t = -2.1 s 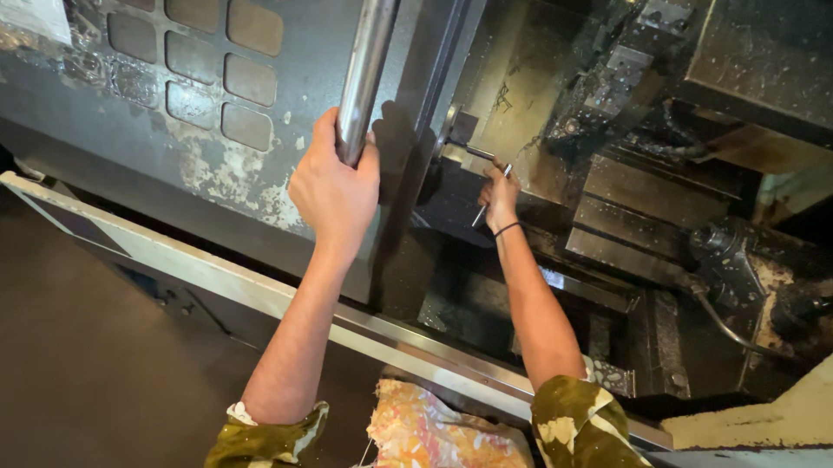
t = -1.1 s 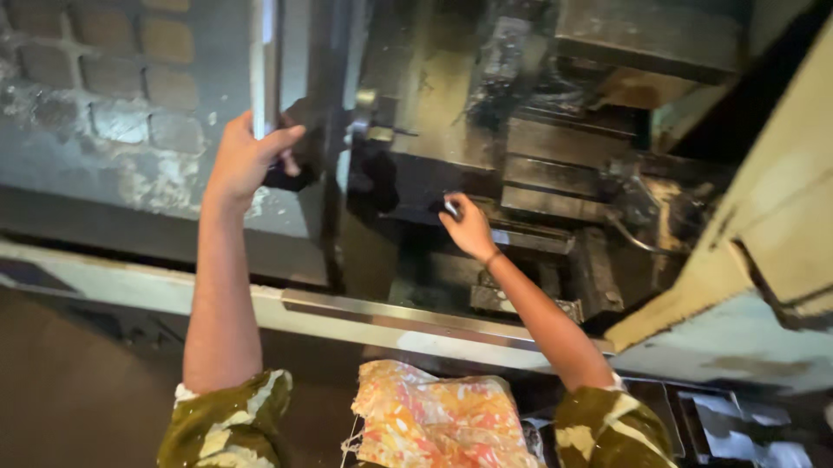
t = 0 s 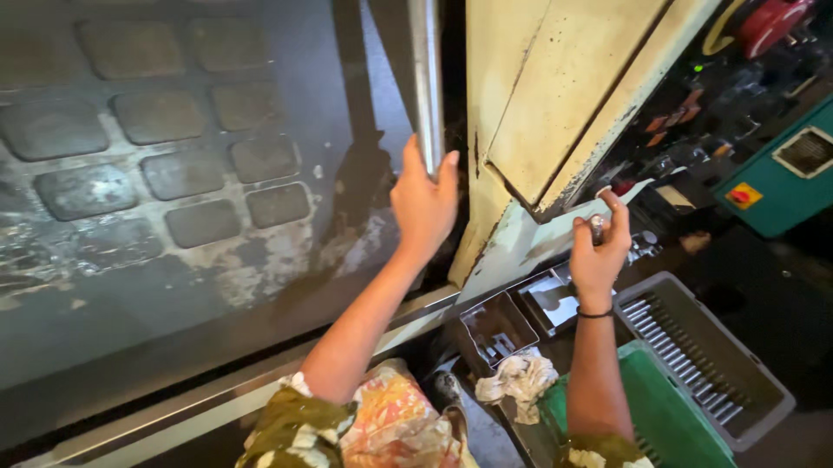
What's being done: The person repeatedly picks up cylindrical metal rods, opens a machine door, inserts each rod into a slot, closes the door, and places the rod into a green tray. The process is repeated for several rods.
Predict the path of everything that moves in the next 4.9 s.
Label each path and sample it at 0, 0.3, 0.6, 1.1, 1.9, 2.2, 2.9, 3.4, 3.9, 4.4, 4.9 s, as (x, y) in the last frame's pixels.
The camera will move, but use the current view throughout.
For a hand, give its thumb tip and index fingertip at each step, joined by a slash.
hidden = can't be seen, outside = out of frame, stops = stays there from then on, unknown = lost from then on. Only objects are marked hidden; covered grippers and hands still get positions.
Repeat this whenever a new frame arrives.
gray sliding machine door: (215, 247) (263, 234) (268, 234) (257, 233) stops
machined steel rod: (596, 227) (586, 231) (602, 247) (517, 326) (504, 370) (514, 351) (550, 306) (563, 295) (566, 289) stops
left hand: (451, 158)/(419, 133) (503, 154)/(465, 121) (508, 159)/(479, 119) (487, 268)/(478, 232) (437, 385)/(442, 376) (435, 383)/(441, 378) (509, 326)/(512, 295) (493, 321)/(505, 300) (497, 321)/(503, 309) stops
right hand: (581, 222)/(599, 196) (576, 221)/(604, 196) (583, 239)/(605, 205) (510, 331)/(515, 318) (509, 360)/(505, 356) (513, 351)/(522, 352) (531, 312)/(546, 305) (557, 291)/(577, 285) (559, 290)/(579, 280) stops

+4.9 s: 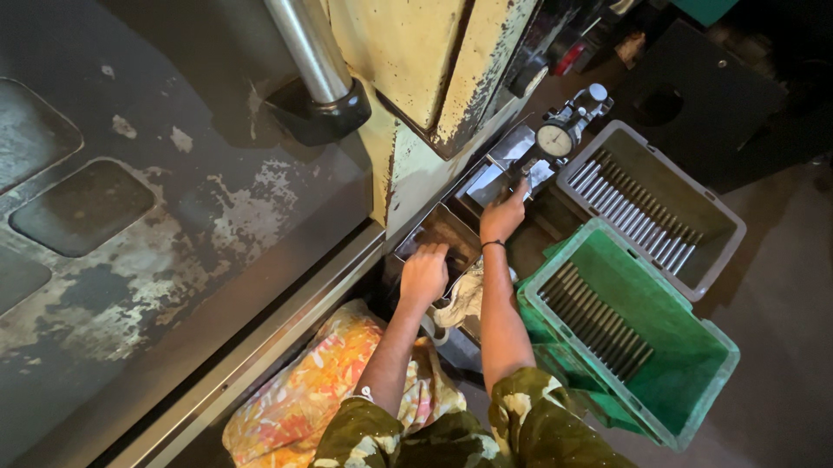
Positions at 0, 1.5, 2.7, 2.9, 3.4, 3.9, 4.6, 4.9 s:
machined steel rod: (509, 190) (493, 244) (488, 273) (462, 294) (389, 363) (383, 377) (430, 355) (485, 304)
flat metal snap gauge: hidden (453, 260) (429, 284) (394, 305) (367, 371) (370, 375) (409, 347) (423, 282)
left hand: (442, 261)/(445, 250) (445, 252)/(450, 235) (417, 268)/(425, 271) (380, 293)/(402, 309) (339, 350)/(363, 365) (350, 359)/(372, 372) (403, 332)/(415, 345) (416, 282)/(411, 277)
right hand: (503, 189)/(524, 177) (476, 254)/(486, 247) (494, 272)/(492, 262) (471, 300)/(465, 288) (403, 366)/(399, 353) (392, 378)/(387, 374) (424, 369)/(424, 367) (480, 316)/(480, 327)

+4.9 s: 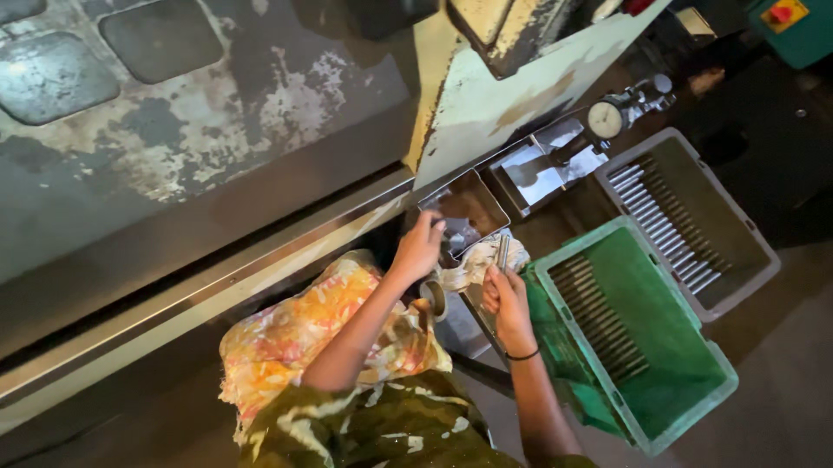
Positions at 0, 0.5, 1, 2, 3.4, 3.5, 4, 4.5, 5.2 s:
machined steel rod: (502, 263) (509, 280) (502, 276) (392, 288) (366, 307) (382, 306) (463, 261) (498, 280) (337, 282)
flat metal snap gauge: (449, 227) (473, 203) (467, 233) (467, 233) (467, 233) (467, 233) hidden hidden hidden
flat metal snap gauge: (461, 239) (461, 239) (461, 219) (342, 285) (355, 299) (358, 298) (428, 237) (465, 231) (433, 268)
left hand: (442, 226)/(437, 222) (462, 210)/(473, 187) (452, 222)/(457, 214) (330, 262)/(348, 264) (347, 273)/(362, 285) (348, 273)/(363, 284) (427, 235)/(422, 231) (465, 231)/(460, 225) (269, 285)/(281, 277)
right hand: (495, 272)/(491, 283) (506, 285)/(499, 296) (498, 281)/(491, 293) (396, 298)/(396, 283) (360, 321)/(356, 305) (358, 315)/(366, 319) (455, 271)/(454, 282) (493, 286)/(485, 292) (347, 265)/(320, 283)

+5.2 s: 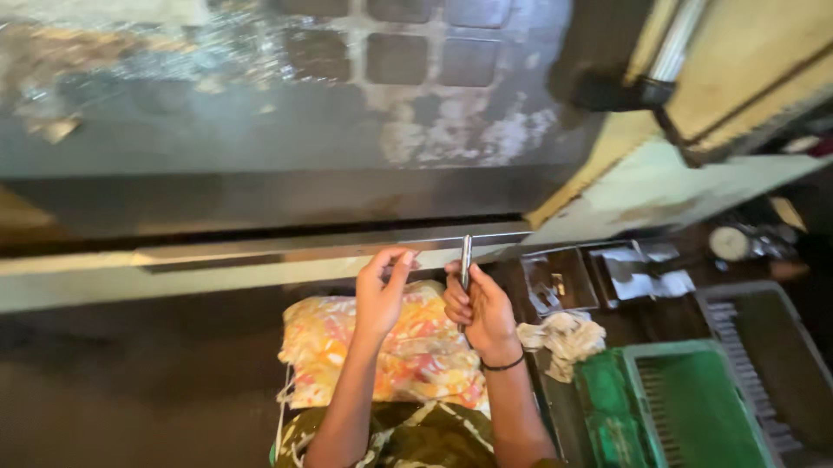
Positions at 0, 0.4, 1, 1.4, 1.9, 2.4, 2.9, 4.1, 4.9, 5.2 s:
machined steel rod: (465, 276) (438, 301) (437, 260) (406, 275) (430, 299) (429, 310) (437, 307) (428, 296) (427, 277) (430, 276)
left hand: (410, 256)/(416, 255) (420, 284)/(427, 282) (356, 245)/(368, 236) (381, 256)/(387, 246) (409, 304)/(409, 290) (424, 300)/(397, 261) (425, 301)/(427, 287) (424, 289)/(419, 270) (376, 260)/(385, 252) (400, 278)/(401, 261)
right hand: (478, 265)/(451, 271) (451, 278)/(438, 315) (460, 267)/(443, 271) (404, 282)/(396, 274) (420, 299)/(415, 284) (414, 310)/(413, 296) (425, 305)/(423, 289) (421, 299)/(416, 284) (449, 274)/(441, 263) (459, 278)/(448, 266)

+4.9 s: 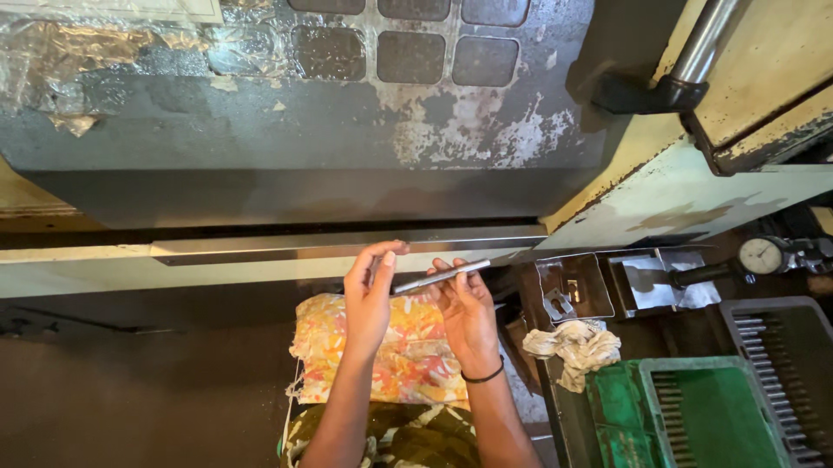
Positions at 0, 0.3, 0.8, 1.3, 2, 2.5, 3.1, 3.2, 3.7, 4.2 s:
machined steel rod: (441, 276) (445, 275) (458, 290) (457, 282) (498, 280) (503, 280) (496, 275) (493, 271) (502, 263) (612, 301)
left hand: (391, 255)/(400, 248) (414, 274)/(416, 257) (445, 295)/(458, 283) (446, 301)/(457, 284) (458, 297)/(457, 279) (451, 286)/(446, 270) (443, 280)/(441, 265) (443, 280)/(440, 264) (452, 279)/(448, 256) (544, 318)/(552, 294)
right hand: (464, 274)/(456, 262) (473, 278)/(463, 266) (462, 280)/(453, 271) (466, 276)/(458, 264) (493, 283)/(513, 260) (525, 280)/(518, 255) (518, 279)/(510, 268) (515, 278)/(509, 262) (522, 273)/(521, 248) (591, 321)/(602, 299)

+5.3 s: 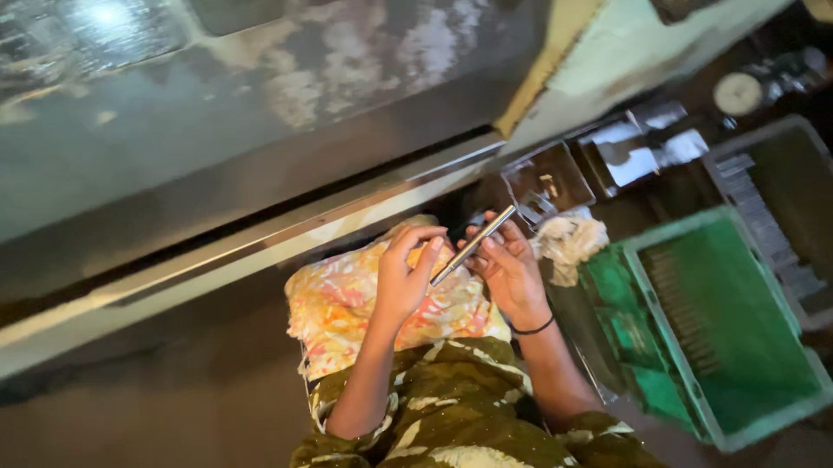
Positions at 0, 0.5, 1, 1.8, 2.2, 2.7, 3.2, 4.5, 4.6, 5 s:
machined steel rod: (472, 244) (722, 286) (803, 315) (776, 287) (655, 277) (675, 270) (675, 270) hidden hidden hidden
steel rod with dark end: hidden hidden hidden hidden hidden hidden (731, 185) (789, 181) outside (446, 255)
left hand: (438, 241)/(441, 232) (609, 312)/(616, 276) (651, 348)/(671, 296) (640, 308)/(646, 274) (633, 307)/(644, 277) (632, 310)/(645, 280) (638, 296)/(655, 281) (582, 291)/(594, 284) (558, 289)/(570, 279) (413, 290)/(407, 258)
right hand: (490, 242)/(490, 218) (686, 309)/(694, 286) (752, 339)/(758, 317) (751, 304)/(749, 295) (644, 274)/(647, 276) (695, 268)/(693, 256) (725, 197)/(721, 174) (781, 180)/(805, 170) (817, 197)/outside (461, 255)/(466, 231)

